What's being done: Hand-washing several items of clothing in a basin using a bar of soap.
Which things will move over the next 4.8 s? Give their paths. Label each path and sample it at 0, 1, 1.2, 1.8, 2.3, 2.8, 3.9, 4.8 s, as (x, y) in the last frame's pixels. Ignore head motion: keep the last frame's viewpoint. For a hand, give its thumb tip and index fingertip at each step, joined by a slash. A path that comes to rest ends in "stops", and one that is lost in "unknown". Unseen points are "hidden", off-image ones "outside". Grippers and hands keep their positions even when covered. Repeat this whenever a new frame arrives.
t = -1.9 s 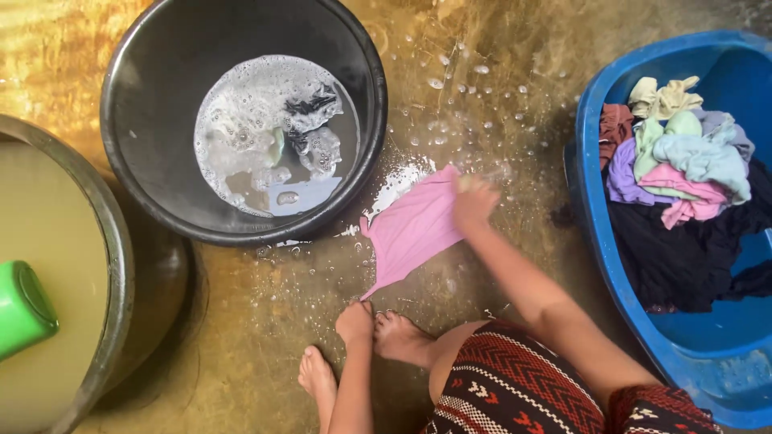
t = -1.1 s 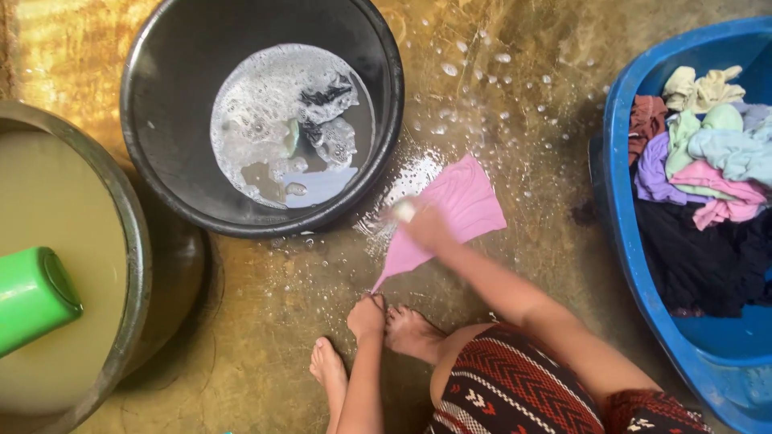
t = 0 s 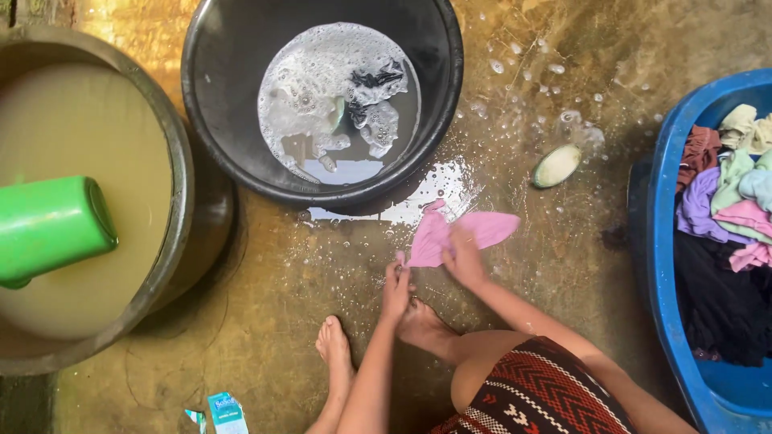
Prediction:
pink underwear: (456, 234) (461, 235) (535, 201) (727, 270) (614, 222) stops
black underwear: (374, 102) (374, 102) (374, 102) (374, 102) (374, 102) (400, 100) (469, 199) (442, 218)
left hand: (408, 269)/(403, 261) (438, 237)/(450, 252) (445, 241)/(449, 245) (445, 261)/(445, 261) (418, 265)/(417, 263) (403, 260)/(402, 260) (430, 236)/(422, 218) (415, 257)/(404, 241)
right hand: (443, 247)/(448, 245) (448, 235)/(453, 242) (514, 190)/(522, 201) (691, 214)/(695, 224) (413, 96)/(418, 78) (400, 143)/(397, 115) (500, 185)/(491, 174) (469, 189)/(475, 176)

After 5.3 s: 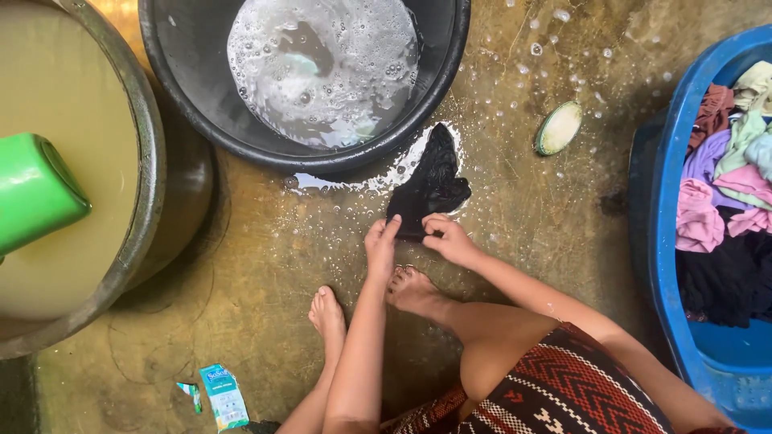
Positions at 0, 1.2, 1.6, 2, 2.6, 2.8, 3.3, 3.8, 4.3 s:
oval white and green scrub brush: (558, 128) (558, 128) (558, 128) (558, 128) (558, 128) (558, 128) (540, 120) (449, 222) (466, 178)
black underwear: (431, 187) (442, 239) (397, 223) (419, 226) (507, 154) (483, 167) (468, 173) stops
left hand: (399, 217)/(400, 226) (443, 266)/(457, 242) (378, 223)/(358, 232) (411, 232)/(419, 228) (490, 151)/(483, 138) (446, 205)/(449, 188) (460, 251)/(454, 230) (455, 271)/(444, 240) (450, 269)/(452, 239)
right hand: (424, 240)/(430, 235) (434, 239)/(431, 226) (438, 234)/(445, 232) (448, 227)/(439, 209) (554, 173)/(549, 139) (518, 245)/(502, 232) (524, 128)/(561, 103) (449, 235)/(431, 216) (462, 191)/(447, 172)

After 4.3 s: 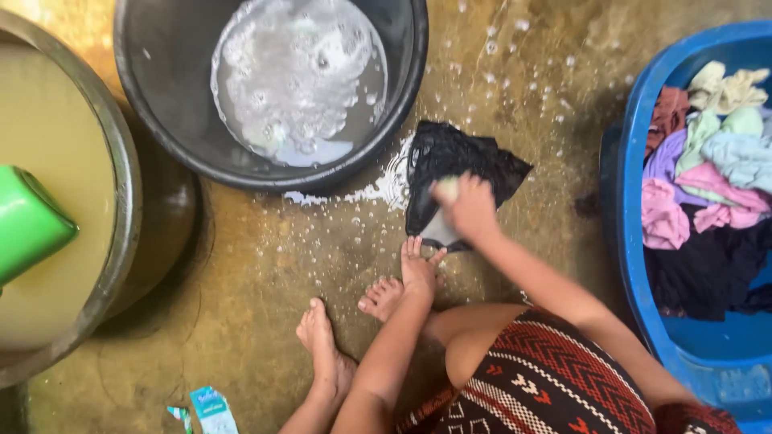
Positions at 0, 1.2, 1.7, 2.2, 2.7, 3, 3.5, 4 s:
oval white and green scrub brush: (448, 190) (448, 203) (444, 210) (447, 204) (559, 185) (567, 223) stops
black underwear: (458, 178) (466, 174) (465, 171) (464, 171) (463, 179) (463, 186) (425, 211) (443, 203)
left hand: (444, 278)/(443, 248) (435, 278)/(439, 245) (434, 277)/(440, 243) (429, 278)/(439, 243) (427, 274)/(436, 241) (437, 283)/(445, 248) (413, 215)/(411, 218) (448, 201)/(440, 201)
right hand: (448, 201)/(432, 184) (448, 215)/(425, 198) (439, 231)/(417, 213) (438, 222)/(420, 198) (528, 192)/(549, 163) (486, 175)/(528, 136) (427, 214)/(427, 217) (455, 200)/(446, 198)

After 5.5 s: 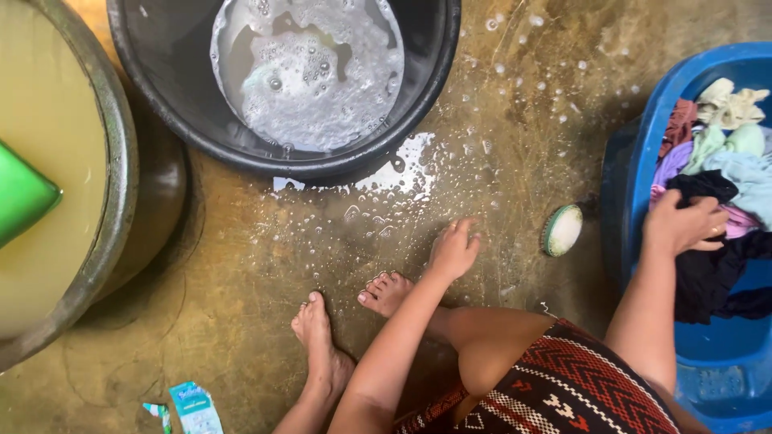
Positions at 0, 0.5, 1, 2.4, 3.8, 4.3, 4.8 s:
small light teal sock: hidden hidden hidden (386, 191) (399, 140) (369, 179) (356, 165)
black wash basin: (283, 31) (283, 31) (283, 31) (283, 31) (338, 110) (342, 157) (342, 157)
left hand: (478, 236)/(473, 219) (395, 237)/(357, 210) (372, 233)/(354, 209) (393, 218)/(385, 211) (399, 255)/(400, 249) (437, 298)/(414, 293) (352, 161)/(353, 164)
right hand: (679, 195)/(694, 202) (427, 34)/(430, 15) (355, 102)/(335, 63) (396, 200)/(384, 188) (393, 128)/(388, 124) (372, 178)/(367, 167) (371, 148)/(385, 134)

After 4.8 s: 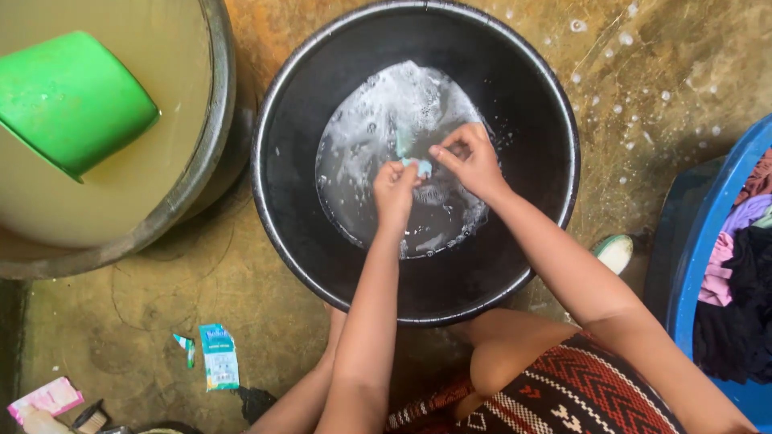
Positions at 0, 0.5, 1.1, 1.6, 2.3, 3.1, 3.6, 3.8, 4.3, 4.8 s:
small light teal sock: (416, 168) (417, 167) (423, 164) (427, 172) (417, 160) (416, 159) (408, 211) (404, 198) (403, 197) (388, 196)
left hand: (413, 162)/(414, 165) (422, 166)/(418, 169) (423, 169)/(417, 166) (416, 176)/(423, 175) (389, 148)/(404, 151) (387, 159)/(379, 154) (394, 209)/(384, 210) (390, 206)/(385, 199) (395, 205)/(390, 196) (378, 193)/(381, 186)
right hand: (436, 155)/(453, 142) (429, 173)/(422, 170) (436, 162)/(430, 162) (427, 167)/(431, 168) (433, 149)/(414, 170) (438, 139)/(438, 147) (414, 201)/(415, 187) (414, 192)/(420, 182) (416, 199)/(405, 187) (404, 179)/(395, 169)

